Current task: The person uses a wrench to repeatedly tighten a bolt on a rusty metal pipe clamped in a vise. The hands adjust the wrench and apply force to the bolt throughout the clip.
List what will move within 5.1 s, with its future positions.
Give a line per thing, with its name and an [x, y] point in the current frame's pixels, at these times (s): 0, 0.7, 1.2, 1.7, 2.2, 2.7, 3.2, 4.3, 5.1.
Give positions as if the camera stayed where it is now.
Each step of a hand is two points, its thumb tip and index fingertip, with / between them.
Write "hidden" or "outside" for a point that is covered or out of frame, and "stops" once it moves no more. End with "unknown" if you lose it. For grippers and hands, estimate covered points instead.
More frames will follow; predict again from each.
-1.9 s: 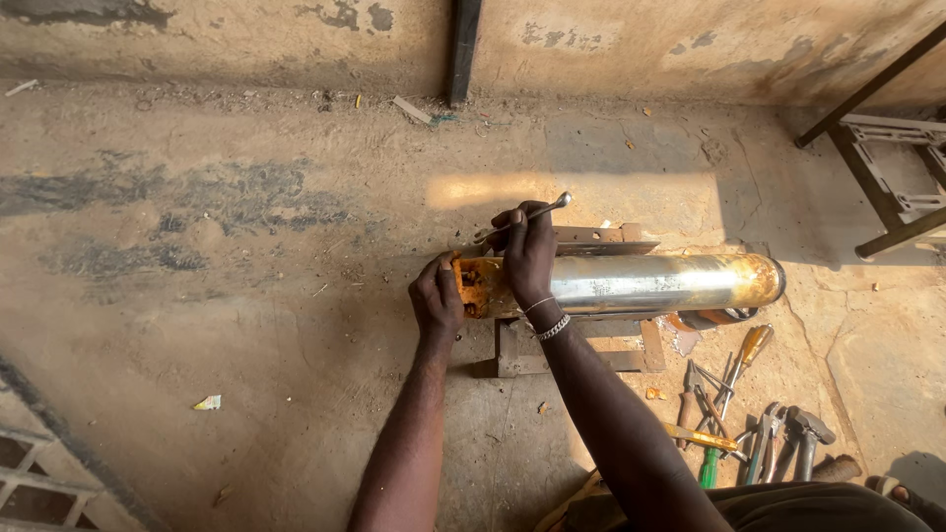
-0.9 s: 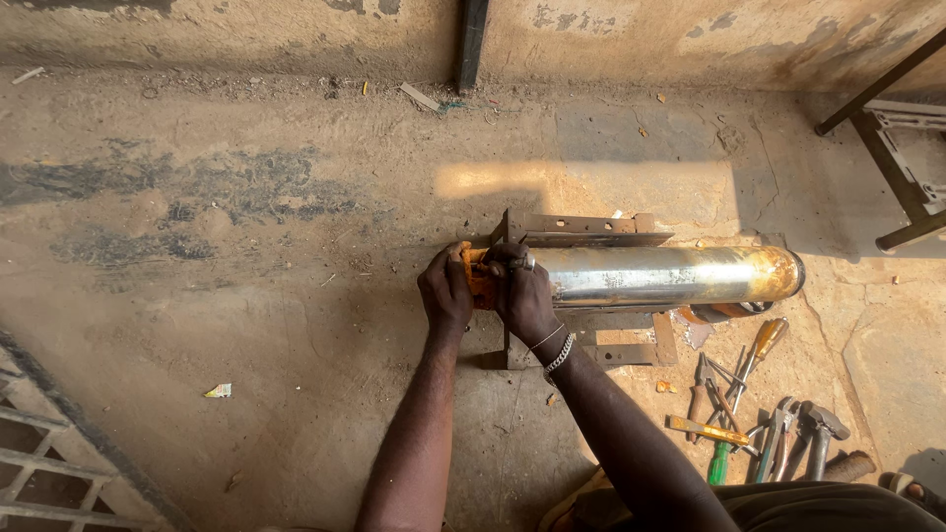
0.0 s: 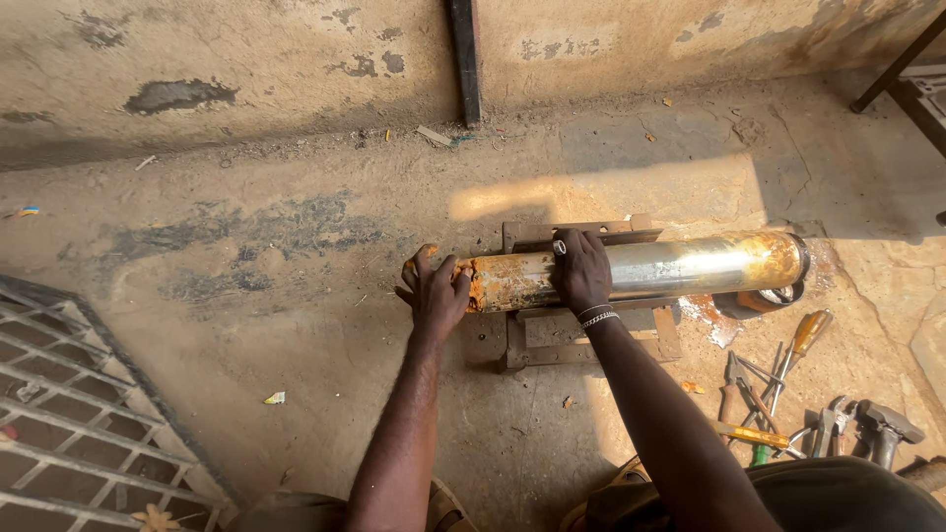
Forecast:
silver combination wrench: [562, 248] [536, 251] [550, 248] [561, 242] [566, 239] [563, 245] [578, 239] [524, 217] [536, 201]
left hand: [465, 279]/[453, 263] [451, 288]/[441, 261] [460, 281]/[456, 259] [470, 270]/[461, 252] [477, 268]/[471, 264] [468, 271]/[465, 249] [451, 276]/[451, 242] [512, 290]/[497, 268] [501, 307]/[482, 272]
right hand: [559, 247]/[561, 240] [541, 251]/[539, 240] [555, 252]/[554, 242] [559, 238]/[558, 235] [559, 231]/[562, 234] [558, 241]/[560, 240] [564, 231]/[566, 228] [512, 213]/[519, 232] [526, 198]/[526, 205]

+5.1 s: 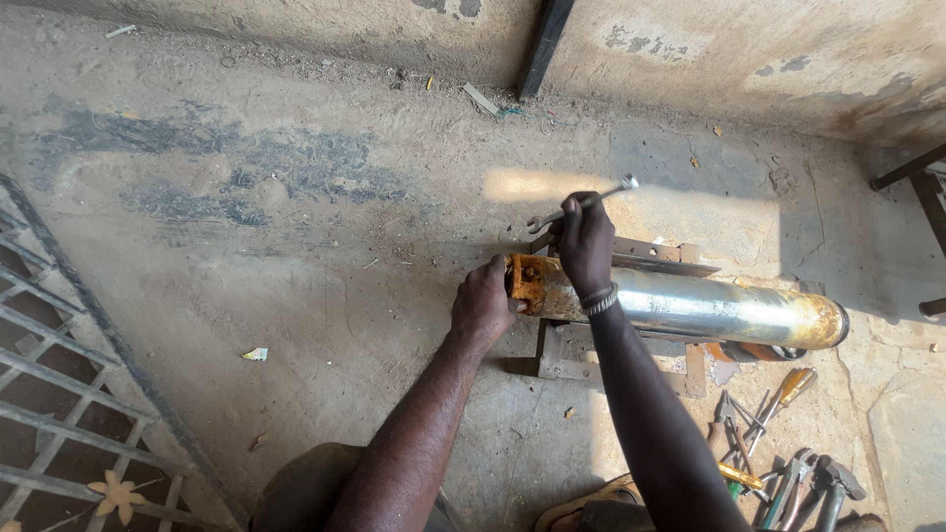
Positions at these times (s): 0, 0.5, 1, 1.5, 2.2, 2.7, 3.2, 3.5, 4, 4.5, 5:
silver combination wrench: [582, 202] [549, 213] [552, 214] [561, 215] [561, 214] [553, 220] [556, 235] [581, 250] [576, 253] [579, 248] [550, 214]
left hand: [515, 302]/[504, 261] [512, 301]/[503, 254] [512, 308]/[503, 265] [525, 318]/[499, 260] [528, 316]/[504, 259] [523, 317]/[497, 254] stops
right hand: [574, 197]/[569, 203] [542, 201]/[542, 223] [535, 220]/[540, 231] [545, 215]/[553, 225] [545, 222]/[552, 221] [536, 224]/[542, 232] [541, 242]/[549, 235] [563, 245]/[563, 243] [556, 251]/[556, 247] [563, 242]/[556, 245] [544, 211]/[541, 224]

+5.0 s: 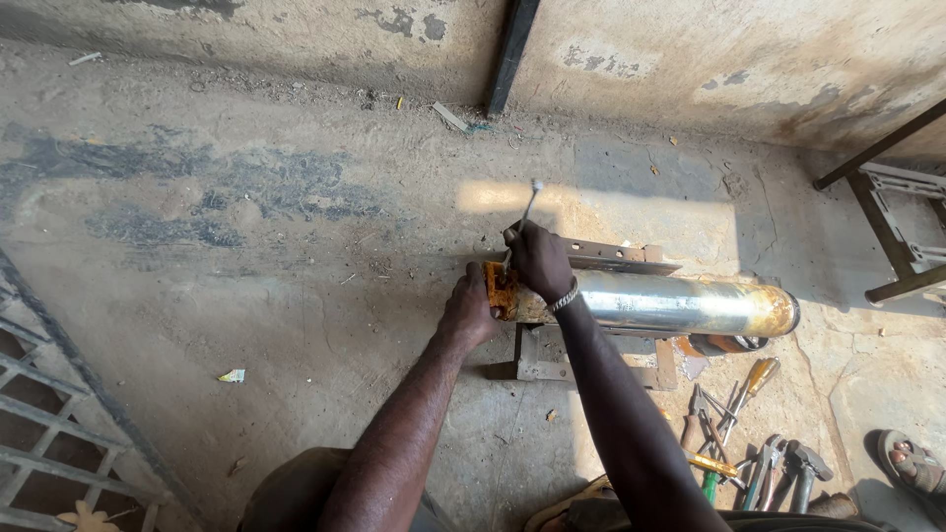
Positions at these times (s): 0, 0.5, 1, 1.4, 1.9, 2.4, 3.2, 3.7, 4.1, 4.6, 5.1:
silver combination wrench: [522, 223] [529, 247] [552, 270] [540, 237] [552, 280] [523, 221] [512, 226] [534, 290] [527, 268] [516, 228] [509, 224]
right hand: [516, 220]/[514, 233] [510, 250]/[512, 258] [532, 261]/[527, 260] [522, 241]/[523, 251] [535, 273]/[529, 274] [510, 224]/[514, 243] [490, 222]/[501, 249] [521, 278]/[518, 277] [525, 258]/[527, 252] [522, 198]/[513, 219] [495, 224]/[496, 231]

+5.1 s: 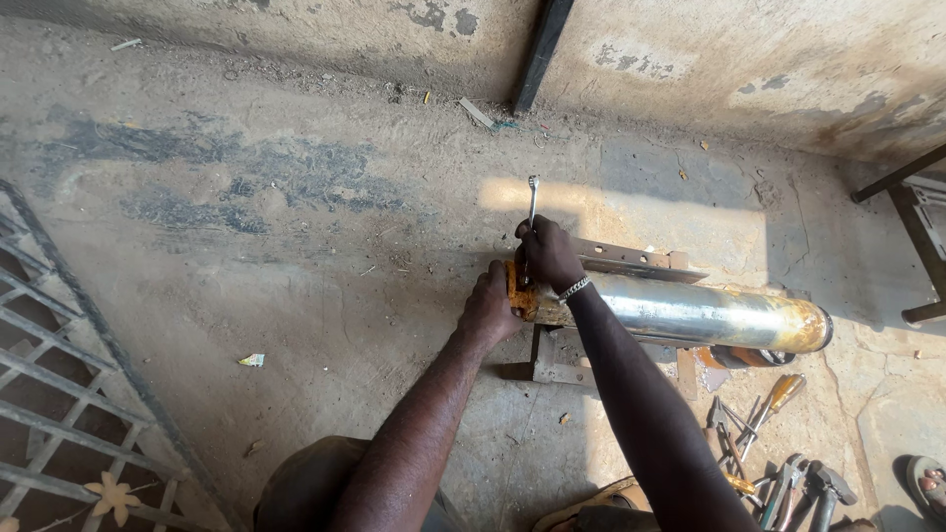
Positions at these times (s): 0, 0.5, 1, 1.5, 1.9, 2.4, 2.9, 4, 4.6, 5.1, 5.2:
silver combination wrench: [531, 223] [569, 279] [569, 294] [553, 235] [585, 255] [561, 254] [582, 279] [498, 233] [496, 221] [539, 230] [557, 284]
left hand: [522, 323]/[500, 271] [522, 324]/[500, 270] [525, 323]/[501, 267] [533, 321]/[508, 266] [530, 318]/[508, 265] [528, 318]/[509, 267] [531, 321]/[504, 265] [522, 319]/[503, 270] [515, 322]/[500, 271] [506, 318]/[486, 268] [502, 318]/[491, 277]
right hand: [516, 223]/[517, 230] [561, 264]/[548, 258] [560, 282]/[549, 275] [536, 238]/[536, 255] [570, 238]/[555, 249] [542, 245]/[549, 259] [567, 267]/[559, 271] [510, 224]/[523, 244] [489, 221]/[504, 242] [523, 223]/[513, 226] [540, 263]/[534, 262]

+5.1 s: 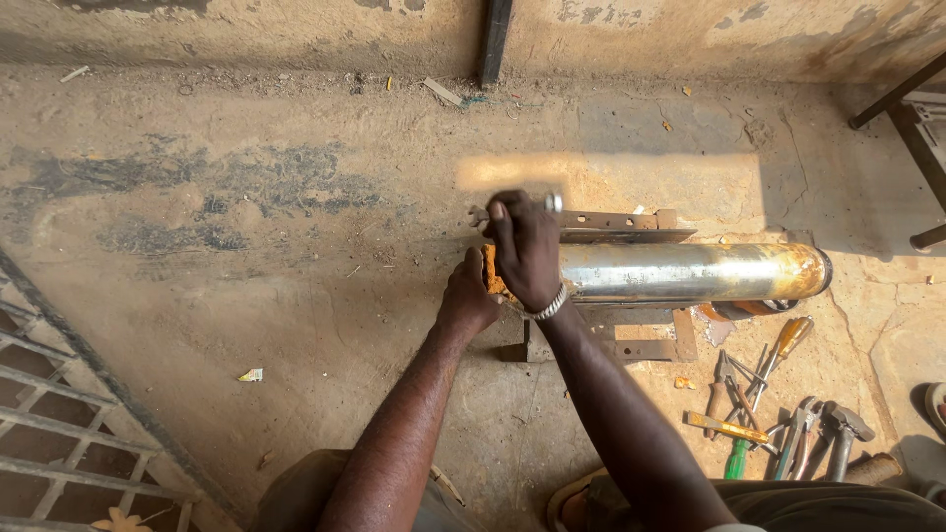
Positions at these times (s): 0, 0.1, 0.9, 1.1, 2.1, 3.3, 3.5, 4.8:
silver combination wrench: [516, 208] [542, 261] [528, 202] [522, 200] [553, 240] [527, 203] [538, 198] [550, 239]
left hand: [501, 299]/[474, 251] [497, 299]/[480, 260] [520, 298]/[496, 251] [519, 299]/[497, 251] [523, 299]/[495, 247] [520, 299]/[497, 250] [518, 300]/[494, 246] [528, 295]/[501, 245]
right hand: [497, 203]/[489, 207] [522, 242]/[516, 242] [507, 209]/[519, 216] [515, 204]/[522, 223] [537, 243]/[535, 248] [521, 198]/[523, 222] [529, 197]/[528, 219] [534, 240]/[533, 237]

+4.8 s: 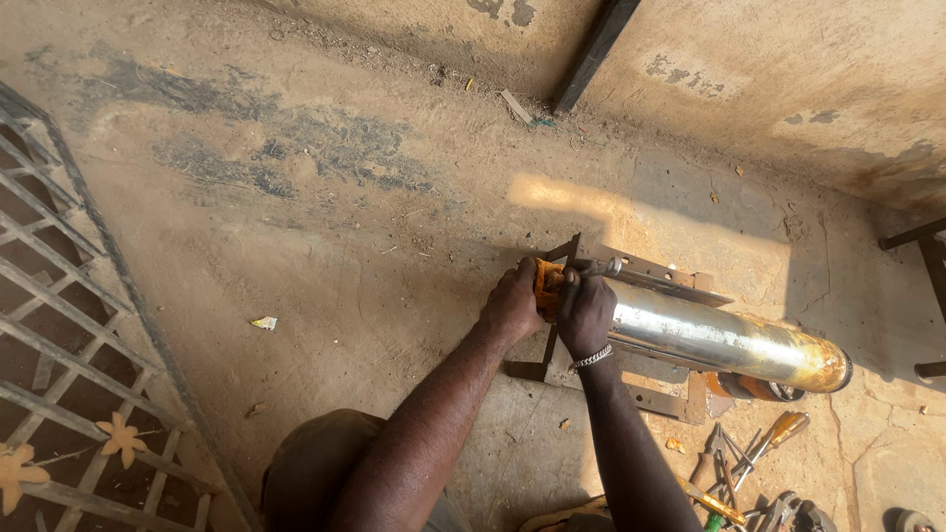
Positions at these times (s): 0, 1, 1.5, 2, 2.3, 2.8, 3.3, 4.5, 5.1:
silver combination wrench: [587, 272] [594, 286] [571, 227] [628, 277] [608, 274] [606, 269] [619, 271] stops
left hand: [545, 320]/[532, 265] [541, 317]/[530, 269] [541, 325]/[523, 266] [524, 302]/[502, 245] [497, 290]/[506, 262] [496, 286]/[497, 272] [507, 278]/[512, 262] [515, 262]/[538, 234] [519, 267]/[543, 242]
right hand: [572, 268]/[570, 266] [584, 279]/[577, 278] [562, 211]/[557, 239] [621, 267]/[608, 267] [601, 268]/[595, 270] [596, 260]/[588, 260] [613, 261]/[599, 264] stops

